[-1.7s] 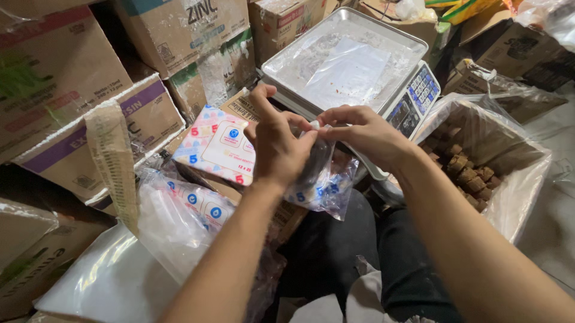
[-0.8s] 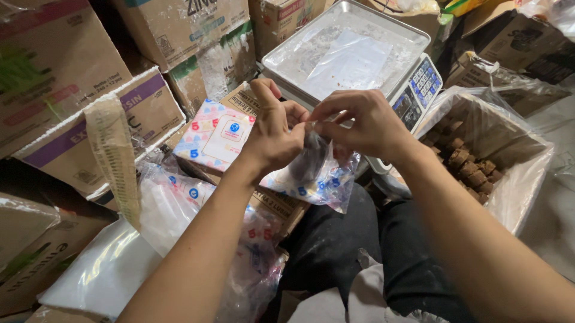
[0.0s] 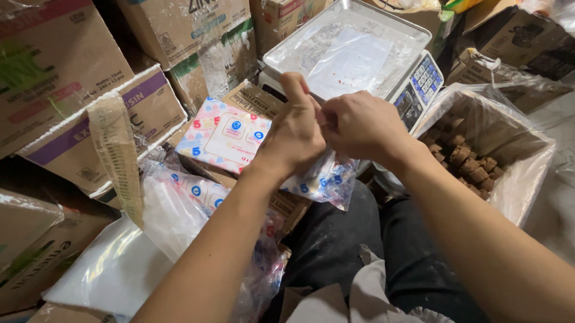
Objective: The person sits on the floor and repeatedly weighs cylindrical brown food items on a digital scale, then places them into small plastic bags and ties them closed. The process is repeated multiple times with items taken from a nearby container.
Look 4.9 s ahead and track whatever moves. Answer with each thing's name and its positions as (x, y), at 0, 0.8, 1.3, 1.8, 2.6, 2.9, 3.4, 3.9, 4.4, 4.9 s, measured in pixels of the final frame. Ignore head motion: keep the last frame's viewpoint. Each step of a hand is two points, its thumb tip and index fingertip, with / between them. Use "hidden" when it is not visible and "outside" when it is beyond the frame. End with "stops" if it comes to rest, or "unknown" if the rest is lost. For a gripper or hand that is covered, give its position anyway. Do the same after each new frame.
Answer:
small plastic bag filled with brown discs: (318, 165) (329, 148) (331, 151) (333, 153) (426, 160) (492, 208) outside (491, 259) stops
left hand: (314, 116)/(305, 92) (334, 128)/(337, 123) (338, 134)/(336, 126) (337, 127)/(340, 117) (474, 96)/(480, 109) (525, 136)/(535, 141) outside/(568, 258) (560, 297)/(548, 298) (547, 304)/(541, 295) (548, 288)/(537, 282)
right hand: (328, 121)/(335, 132) (341, 111)/(341, 131) (329, 123)/(337, 151) (337, 113)/(335, 130) (567, 108)/(510, 129) outside/(565, 173) outside/(507, 312) (516, 270)/(529, 269) outside/(524, 320) (534, 321)/(525, 313)

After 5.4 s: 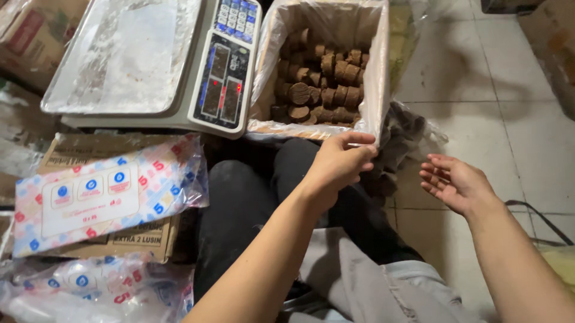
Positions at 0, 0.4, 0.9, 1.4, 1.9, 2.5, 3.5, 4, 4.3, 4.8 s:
flat white pack of plastic bags: outside outside outside outside outside outside (52, 257) (49, 269) (54, 264) (37, 280)
left hand: (373, 152)/(374, 142) (314, 152)/(316, 151) (174, 168)/(196, 196) (63, 272)/(37, 296) outside outside (66, 267)/(37, 306) (131, 231)/(83, 247) (160, 219)/(127, 208) (177, 192)/(160, 180)
right hand: (437, 160)/(431, 157) (422, 123)/(421, 121) (251, 112)/(258, 133) (104, 290)/(110, 286) outside outside (172, 182)/(178, 175) (168, 191)/(178, 185) (178, 194)/(188, 194) (229, 142)/(235, 123)

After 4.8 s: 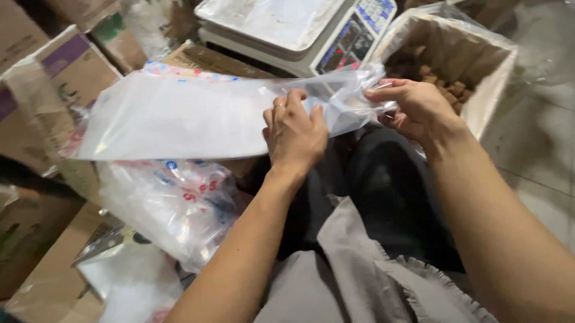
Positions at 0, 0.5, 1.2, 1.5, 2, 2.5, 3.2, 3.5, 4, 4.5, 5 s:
empty clear plastic bag: (352, 94) (380, 109) (382, 108) (386, 105) (393, 110) (392, 104) (405, 123) (379, 115) (378, 113) (380, 109) (377, 106)
left hand: (321, 107)/(303, 95) (401, 68)/(392, 77) (153, 104)/(129, 105) (146, 84)/(89, 64) (419, 85)/(390, 78) (363, 97)/(377, 94) (423, 100)/(401, 89) (365, 95)/(361, 82) (361, 103)/(364, 104) (364, 102)/(376, 89) (362, 103)/(374, 90)
right hand: (371, 93)/(376, 83) (423, 82)/(410, 83) (451, 82)/(445, 78) (456, 77)/(443, 80) (403, 98)/(425, 103) (436, 111)/(437, 107) (478, 95)/(452, 81) (402, 119)/(401, 104) (415, 96)/(414, 89) (405, 109)/(448, 107) (410, 106)/(454, 112)

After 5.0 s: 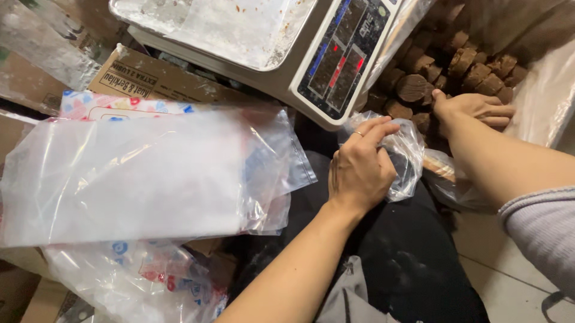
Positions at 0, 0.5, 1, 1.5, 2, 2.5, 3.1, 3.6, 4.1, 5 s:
empty clear plastic bag: (398, 154) (400, 157) (400, 156) (396, 160) (396, 169) (398, 177) (398, 175) (403, 172) (402, 159) (401, 154)
stack of brown discs: hidden hidden hidden (434, 36) outside outside outside stops
left hand: (376, 148)/(394, 127) (377, 148)/(394, 127) (375, 147)/(394, 126) (375, 153)/(389, 133) (374, 163)/(393, 142) (374, 168)/(393, 149) (372, 170)/(392, 149) (377, 164)/(394, 143) (378, 150)/(393, 131) (379, 146)/(394, 128)
right hand: (440, 96)/(503, 105) (441, 105)/(499, 96) (432, 106)/(493, 92) outside/(432, 7) outside outside outside (447, 16)/(436, 20) (409, 112)/(415, 117) (412, 91)/(420, 77)

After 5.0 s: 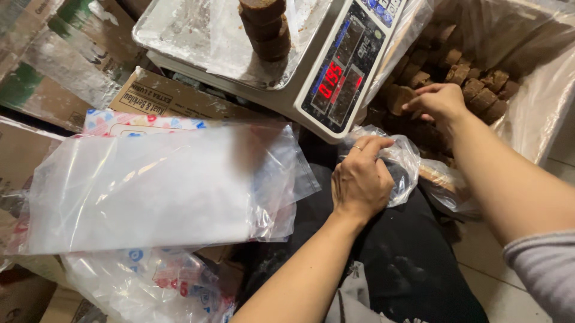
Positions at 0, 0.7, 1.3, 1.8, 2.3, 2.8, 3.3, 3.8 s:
stack of brown discs: (402, 100) (406, 112) outside (296, 0) (304, 15) stops
right hand: (410, 109)/(416, 96) (407, 111)/(411, 117) outside (307, 21)/outside unknown

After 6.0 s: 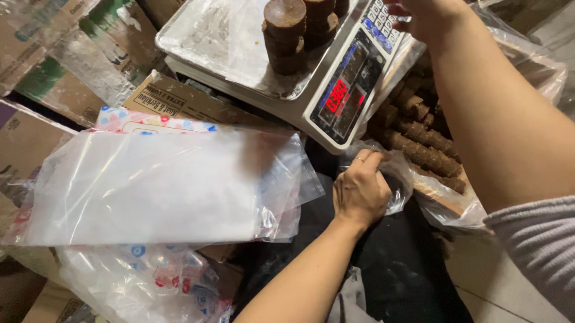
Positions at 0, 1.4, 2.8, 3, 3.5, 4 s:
single brown disc: hidden hidden hidden hidden (389, 119) (403, 101)
right hand: outside (380, 21)/(376, 13) (388, 124)/(401, 114) (393, 118)/(397, 113) (385, 119)/(400, 111) (420, 98)/(427, 93)

